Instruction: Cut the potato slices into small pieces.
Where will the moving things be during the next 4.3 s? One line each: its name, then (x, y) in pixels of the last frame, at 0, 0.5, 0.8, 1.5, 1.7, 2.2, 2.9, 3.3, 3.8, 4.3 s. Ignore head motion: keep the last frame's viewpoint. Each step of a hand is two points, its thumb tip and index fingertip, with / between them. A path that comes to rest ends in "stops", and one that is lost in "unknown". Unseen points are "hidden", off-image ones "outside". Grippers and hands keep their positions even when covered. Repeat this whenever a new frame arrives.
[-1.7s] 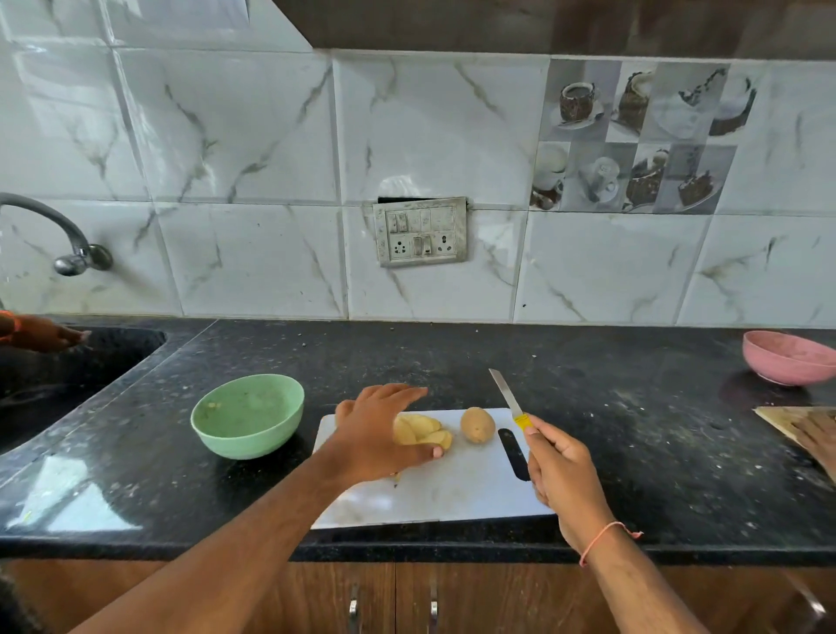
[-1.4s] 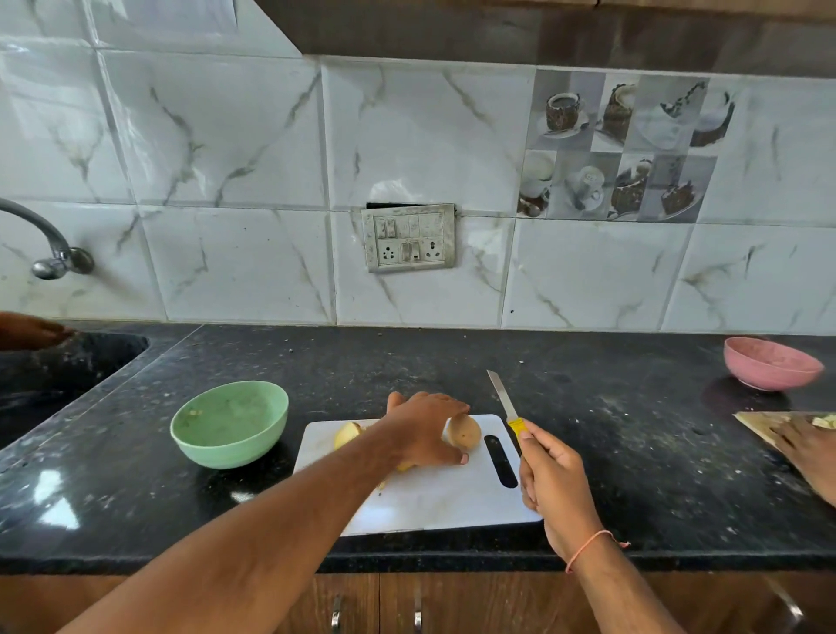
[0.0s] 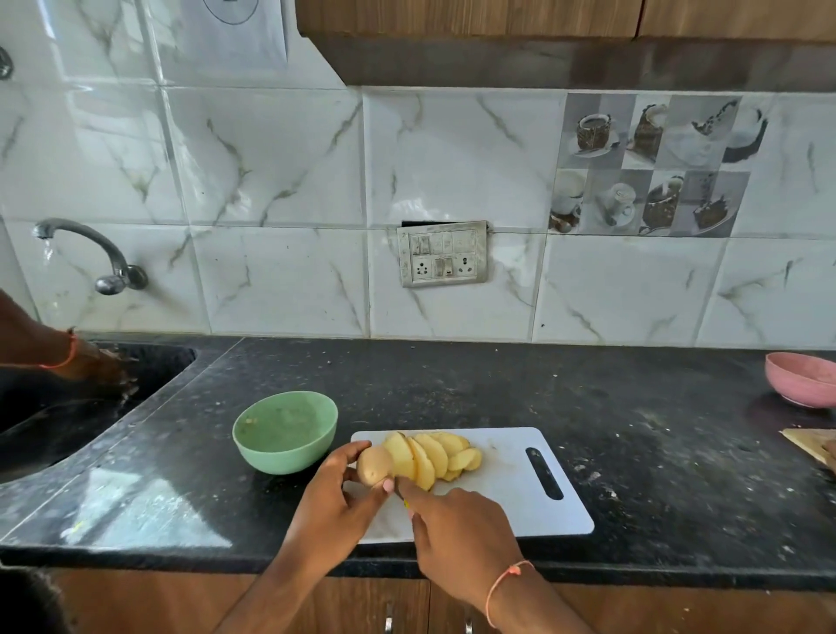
yellow-handled knife: hidden (408, 476) (420, 470) (429, 468) (425, 465) (425, 460) (415, 470) (407, 453) (413, 472) (414, 482)
small round potato: (375, 465) (376, 468) (391, 480) (398, 463) (397, 462) (394, 465) stops
pile of potato slices: (431, 456) (432, 453) (446, 450) stops
left hand: (391, 482)/(369, 443) (392, 482)/(369, 441) (404, 497)/(384, 444) (405, 483)/(397, 439) (401, 486)/(396, 439) (403, 486)/(394, 439) (407, 492)/(396, 448) stops
right hand: (411, 505)/(395, 463) (427, 504)/(415, 450) (439, 506)/(430, 451) (444, 485)/(438, 441) (438, 497)/(436, 446) (439, 488)/(436, 438) (423, 493)/(416, 448) (423, 494)/(413, 457) (424, 500)/(411, 465) (427, 516)/(416, 477)

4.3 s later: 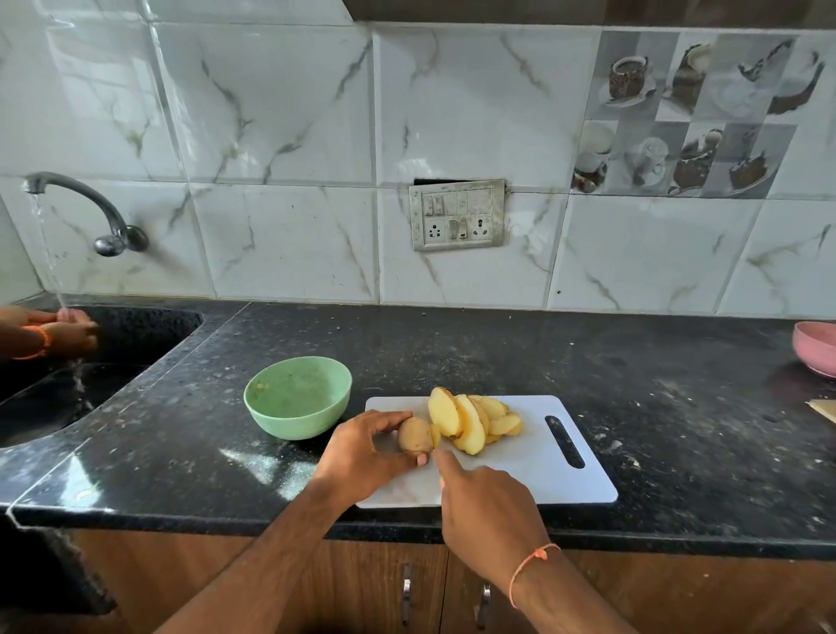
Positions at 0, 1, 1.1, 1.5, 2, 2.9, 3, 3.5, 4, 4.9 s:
yellow-handled knife: (435, 450) (434, 434) (431, 434) (424, 426) (427, 440) (432, 465) (437, 475) (452, 459) (428, 437) (409, 419)
right hand: (449, 484)/(436, 445) (444, 453)/(442, 426) (439, 451)/(437, 424) (442, 458)/(429, 419) (444, 462)/(428, 423) (444, 495)/(436, 446) (451, 510)/(443, 465) (457, 473)/(455, 447) (435, 451)/(438, 428) (434, 454)/(418, 414)

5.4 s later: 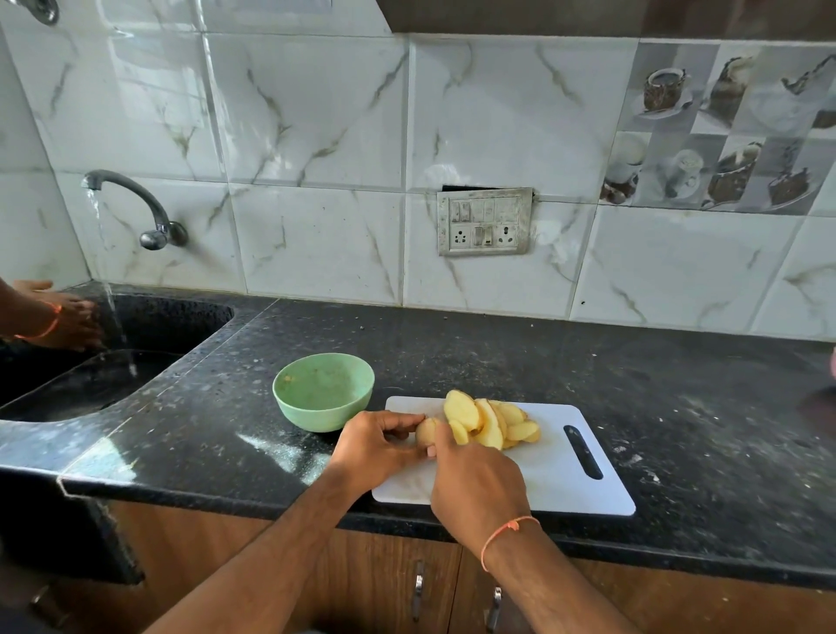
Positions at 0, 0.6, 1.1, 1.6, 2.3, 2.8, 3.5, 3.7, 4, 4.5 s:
yellow-handled knife: (435, 434) (443, 454) (468, 464) (481, 439) (480, 439) (472, 444) (446, 445) (441, 441) (434, 426) (438, 434)
left hand: (434, 450)/(426, 422) (438, 449)/(427, 420) (438, 453)/(429, 411) (442, 463)/(433, 413) (445, 470)/(435, 427) (435, 470)/(427, 428) (437, 463)/(425, 428) stops
right hand: (452, 459)/(439, 411) (453, 498)/(447, 443) (480, 478)/(479, 462) (496, 456)/(491, 449) (496, 456)/(492, 450) (484, 461)/(483, 454) (451, 460)/(454, 439) (444, 471)/(446, 431) (439, 467)/(437, 423) (449, 475)/(442, 439)

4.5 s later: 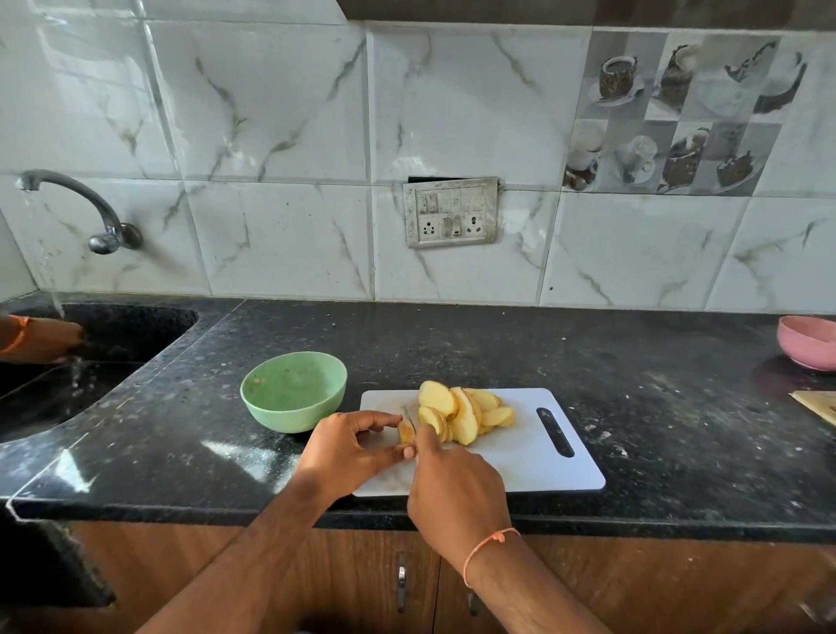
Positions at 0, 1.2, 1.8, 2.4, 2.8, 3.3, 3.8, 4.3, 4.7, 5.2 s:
yellow-handled knife: (413, 426) (420, 441) (403, 419) (406, 422) (406, 422) (406, 422) (410, 426) (416, 435) (419, 447) (414, 458)
right hand: (425, 465)/(417, 431) (423, 458)/(428, 423) (416, 460)/(411, 411) (419, 456)/(416, 419) (421, 467)/(420, 420) (423, 457)/(415, 413) (430, 467)/(417, 426) (424, 475)/(418, 434) (426, 481)/(417, 442) (425, 489)/(419, 441)

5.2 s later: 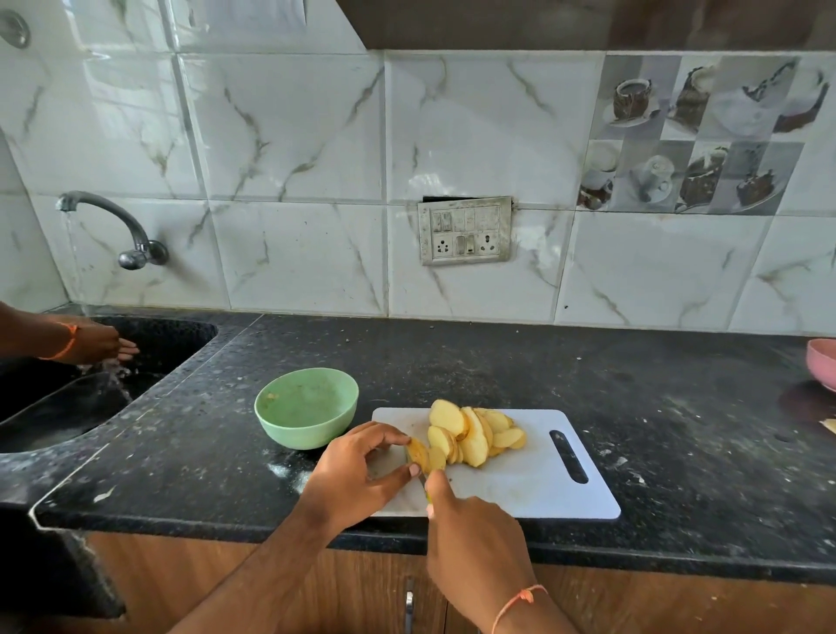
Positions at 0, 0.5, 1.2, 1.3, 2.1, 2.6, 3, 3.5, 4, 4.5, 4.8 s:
yellow-handled knife: (423, 480) (446, 496) (431, 472) (429, 471) (428, 476) (423, 461) (425, 469) (427, 471) (427, 469) (422, 465) (425, 473)
left hand: (418, 468)/(412, 443) (414, 459)/(407, 436) (425, 474)/(407, 430) (424, 473)/(412, 435) (424, 472)/(413, 434) (423, 471)/(412, 435) (423, 473)/(413, 435) (422, 475)/(414, 437) (422, 478)/(404, 411) stops
right hand: (433, 511)/(429, 462) (452, 522)/(455, 488) (436, 488)/(437, 471) (434, 488)/(434, 468) (436, 490)/(435, 459) (433, 493)/(429, 456) (435, 503)/(435, 458) (440, 506)/(438, 468) (436, 496)/(435, 454) (436, 498)/(429, 457) (440, 505)/(432, 459)

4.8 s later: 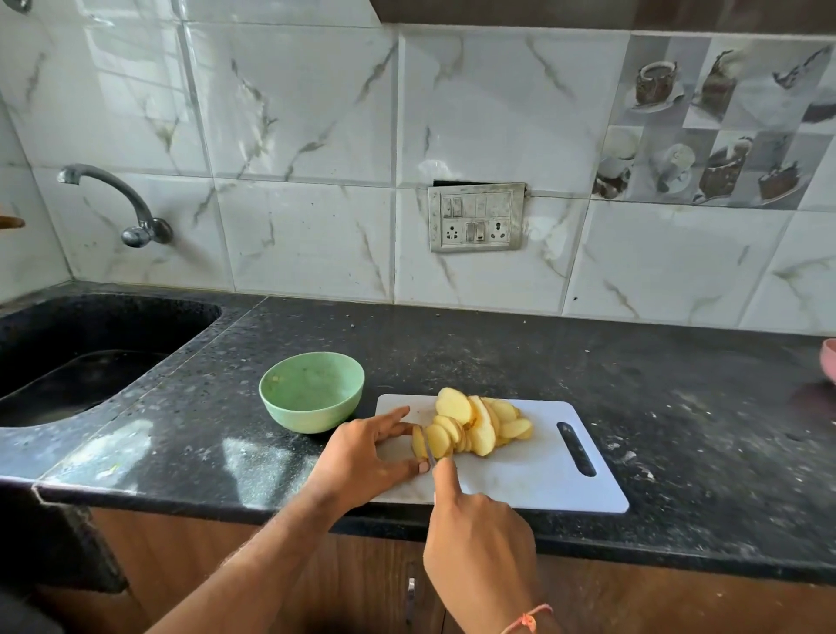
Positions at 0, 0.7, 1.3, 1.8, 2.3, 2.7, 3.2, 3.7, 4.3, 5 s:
left hand: (425, 465)/(405, 403) (409, 458)/(408, 396) (402, 456)/(433, 416) (418, 459)/(413, 399) (432, 462)/(417, 414) (430, 465)/(425, 424) (432, 466)/(416, 420) unknown
right hand: (447, 494)/(440, 448) (442, 491)/(437, 445) (441, 500)/(437, 451) (447, 497)/(444, 458) (450, 498)/(445, 467) (442, 476)/(439, 450) (448, 470)/(443, 461) (446, 465)/(446, 457) (448, 472)/(448, 465) (443, 477)/(444, 470)

